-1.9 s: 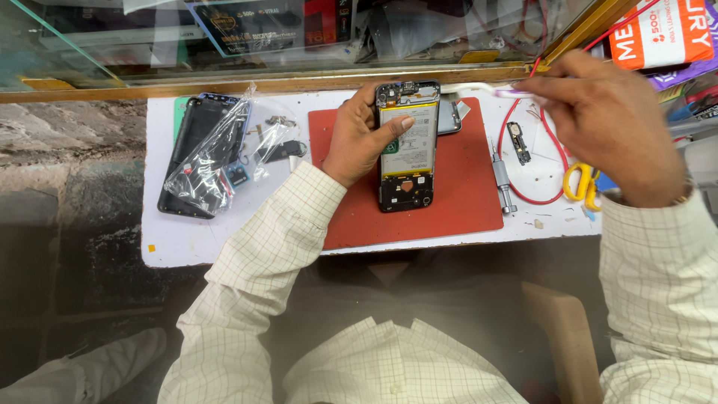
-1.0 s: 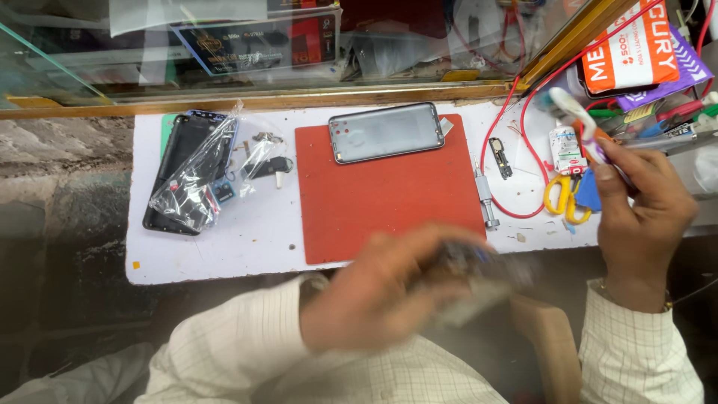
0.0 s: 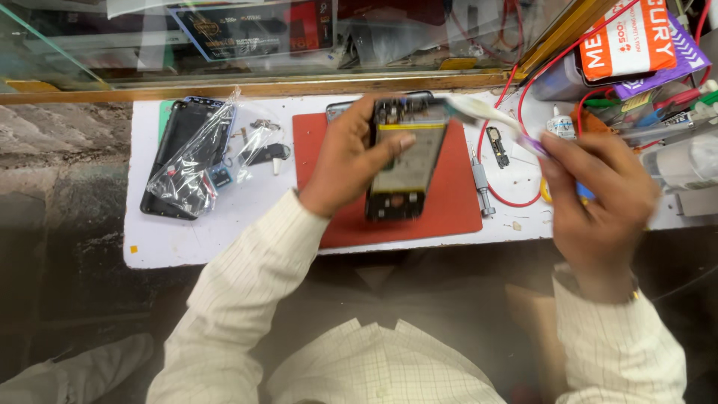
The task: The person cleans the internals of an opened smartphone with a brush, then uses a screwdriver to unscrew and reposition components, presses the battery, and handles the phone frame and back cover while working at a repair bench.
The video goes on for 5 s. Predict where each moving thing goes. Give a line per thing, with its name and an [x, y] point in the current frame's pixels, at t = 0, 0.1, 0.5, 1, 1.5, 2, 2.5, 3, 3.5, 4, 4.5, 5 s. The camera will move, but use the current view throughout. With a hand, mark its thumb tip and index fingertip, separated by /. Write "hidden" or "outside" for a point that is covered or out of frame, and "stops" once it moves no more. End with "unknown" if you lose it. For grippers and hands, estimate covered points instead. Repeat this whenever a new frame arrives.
opened smartphone with exposed battery: [404, 159] [406, 149] [407, 145] [405, 145] [405, 142] [403, 140] stops
white and purple toothbrush: [530, 143] [483, 115] [511, 108] [486, 96] [469, 102] [452, 112] [473, 95] [480, 106] [466, 113] [435, 115] [507, 115] [493, 101]
left hand: [410, 140]/[409, 104] [412, 131]/[410, 98] [411, 129]/[412, 100] [410, 126]/[411, 97] [412, 118]/[411, 91] [412, 115]/[411, 89] [410, 114]/[409, 85] [410, 113]/[408, 85] [408, 113]/[405, 88] [405, 111]/[403, 83] stops
right hand: [545, 153]/[551, 137] [517, 133]/[511, 112] [537, 119]/[529, 104] [531, 108]/[509, 93] [503, 113]/[483, 99] [490, 119]/[472, 105] [509, 112]/[486, 85] [512, 122]/[495, 106] [503, 130]/[488, 111] [472, 134]/[450, 112] [536, 136]/[523, 119] [519, 121]/[507, 97]

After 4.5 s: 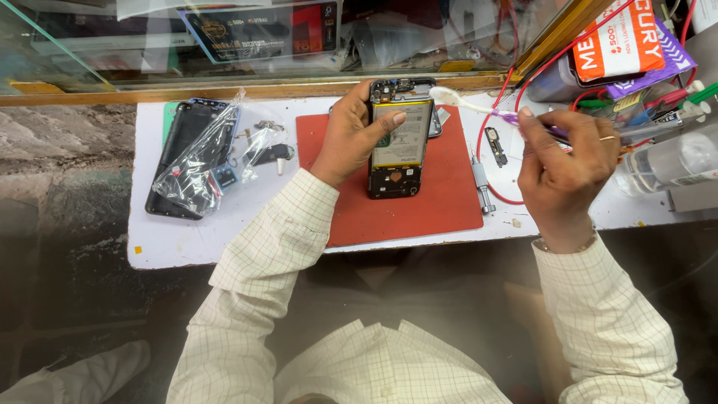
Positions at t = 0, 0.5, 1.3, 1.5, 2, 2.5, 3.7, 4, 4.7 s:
opened smartphone with exposed battery: [401, 139] [400, 139] [347, 156] [348, 184] [380, 199] stops
white and purple toothbrush: [505, 114] [491, 101] [518, 124] [507, 131] [486, 136] stops
clear plastic bag with small parts: [206, 166] [206, 166] [206, 166] [206, 166] [206, 166] [206, 166] [206, 166] [206, 150] [209, 124]
left hand: [409, 111]/[406, 84] [409, 110]/[407, 82] [362, 137]/[366, 89] [376, 175]/[394, 143] [418, 197]/[442, 157] [414, 196]/[430, 166] [269, 185]/[266, 181] [270, 166]/[268, 144] [269, 145]/[264, 144]
right hand: [533, 135]/[521, 119] [516, 121]/[505, 98] [532, 140]/[535, 130] [515, 146]/[522, 142] [491, 158]/[495, 143] [458, 163]/[461, 149] [452, 176]/[453, 167] [431, 187]/[426, 173] [457, 209]/[455, 195]

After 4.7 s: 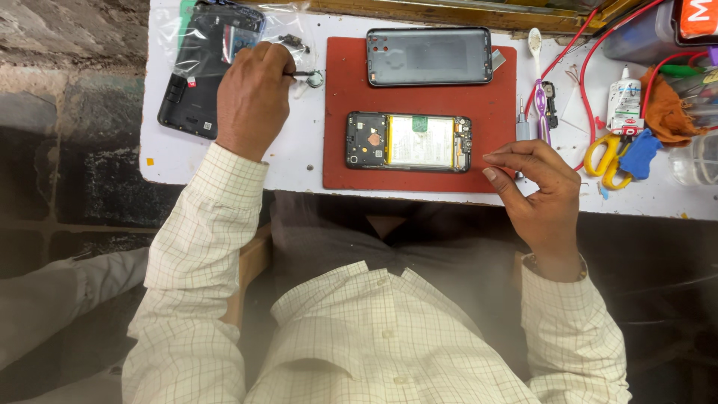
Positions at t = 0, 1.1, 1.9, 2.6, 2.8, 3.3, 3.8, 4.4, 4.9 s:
white and purple toothbrush: [540, 97] [540, 97] [540, 97] [540, 97] [539, 95] [570, 91] [368, 128] [396, 86] [348, 134]
black speaker module: [297, 74] [334, 86] [344, 93] [307, 106] [309, 103] [318, 108] [321, 106] [324, 99] [302, 109]
left hand: [294, 67]/[289, 65] [315, 92]/[307, 54] [317, 95]/[320, 58] [289, 92]/[293, 92] [292, 91]/[297, 93] [312, 84]/[318, 85] [314, 90]/[329, 69] [322, 97]/[332, 69] [288, 82]/[305, 51]
right hand: [488, 170]/[489, 154] [364, 100]/[359, 84] [379, 89]/[367, 77] [390, 119]/[386, 98] [521, 100]/[538, 81] [574, 111]/[576, 96] [401, 151]/[382, 127] [427, 116]/[400, 81] [376, 155]/[354, 127]

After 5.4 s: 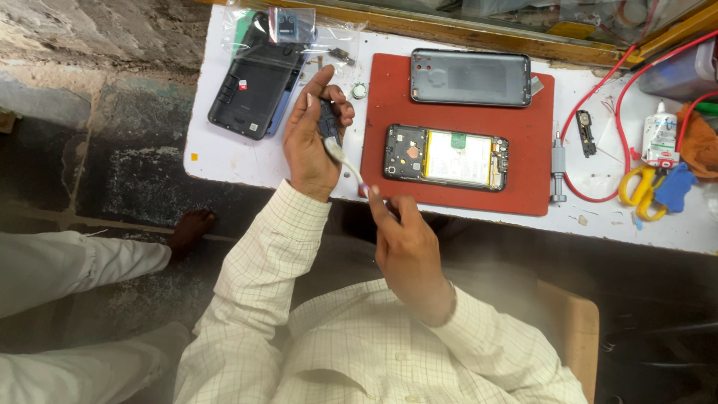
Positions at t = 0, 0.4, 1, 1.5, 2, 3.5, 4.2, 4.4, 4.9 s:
opened smartphone with exposed battery: [445, 158] [445, 158] [445, 158] [445, 158] [445, 158] [431, 157] [461, 136] [457, 149] [481, 137]
white and purple toothbrush: [365, 187] [353, 159] [631, 153] [638, 149] stops
black speaker module: [329, 125] [329, 131] [329, 141] [391, 165] [471, 219] [488, 162] [508, 133] [501, 131] [498, 128]
left hand: [312, 84]/[332, 57] [299, 87]/[323, 56] [302, 87]/[310, 72] [364, 119]/[375, 120] [466, 155]/[481, 135] [472, 196]/[483, 133] [491, 172]/[495, 95] [488, 129]/[498, 96] [465, 118]/[462, 106]
right hand: [381, 221]/[371, 188] [364, 189]/[357, 159] [629, 187]/[634, 162] [525, 198]/[531, 186] [458, 219]/[464, 202] [486, 185]/[487, 172] [498, 159]/[506, 138] [499, 165]/[508, 142] [506, 153]/[527, 124]

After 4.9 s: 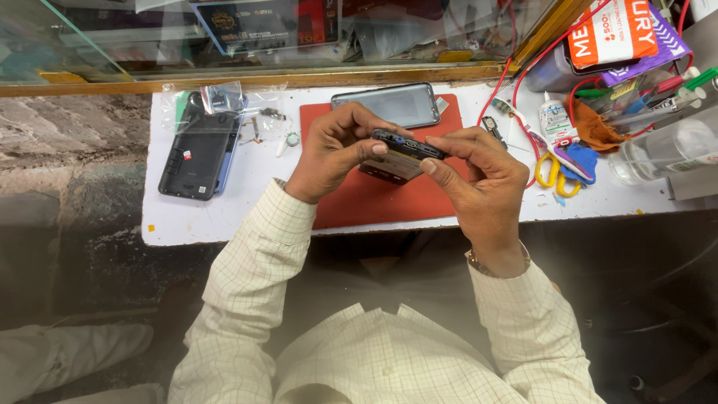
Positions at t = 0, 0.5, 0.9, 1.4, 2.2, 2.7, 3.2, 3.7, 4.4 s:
opened smartphone with exposed battery: [398, 157] [397, 157] [398, 160] [406, 161] [373, 185] stops
black speaker module: [407, 147] [406, 147] [407, 151] [414, 154] [414, 176] stops
grey precision screwdriver: [476, 164] [476, 164] [476, 164] [476, 164] [476, 164] [476, 164] [476, 162] [501, 157] [501, 160]
left hand: [384, 144]/[378, 134] [379, 142]/[389, 130] [383, 147]/[390, 138] [393, 150]/[400, 134] [358, 215]/[359, 161] [362, 220]/[358, 161] [366, 222]/[357, 165] [301, 134]/[298, 128] [321, 106]/[310, 106]
right hand: [423, 165]/[432, 139] [425, 160]/[432, 143] [426, 167]/[432, 148] [430, 166]/[438, 151] [447, 203]/[442, 193] [516, 188]/[518, 179] [471, 164]/[480, 149] [510, 151]/[511, 135] [507, 155]/[508, 143]

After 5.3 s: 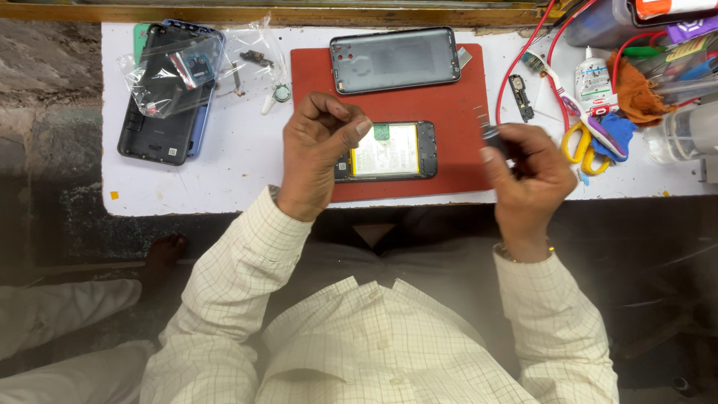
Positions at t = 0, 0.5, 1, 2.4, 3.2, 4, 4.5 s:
grey precision screwdriver: [496, 140] [432, 165] [442, 161] [470, 106] [443, 98] [441, 96] [438, 92]
left hand: [364, 126]/[340, 117] [376, 134]/[356, 124] [377, 136]/[358, 126] [425, 188]/[428, 167] [422, 187]/[428, 166] [428, 103]/outside [393, 190]/[388, 143]
right hand: [486, 149]/[503, 130] [423, 169]/[427, 149] [430, 163]/[443, 152] [454, 115]/[468, 80] [426, 113]/[416, 81] [404, 108]/[416, 57] [430, 103]/[426, 78]

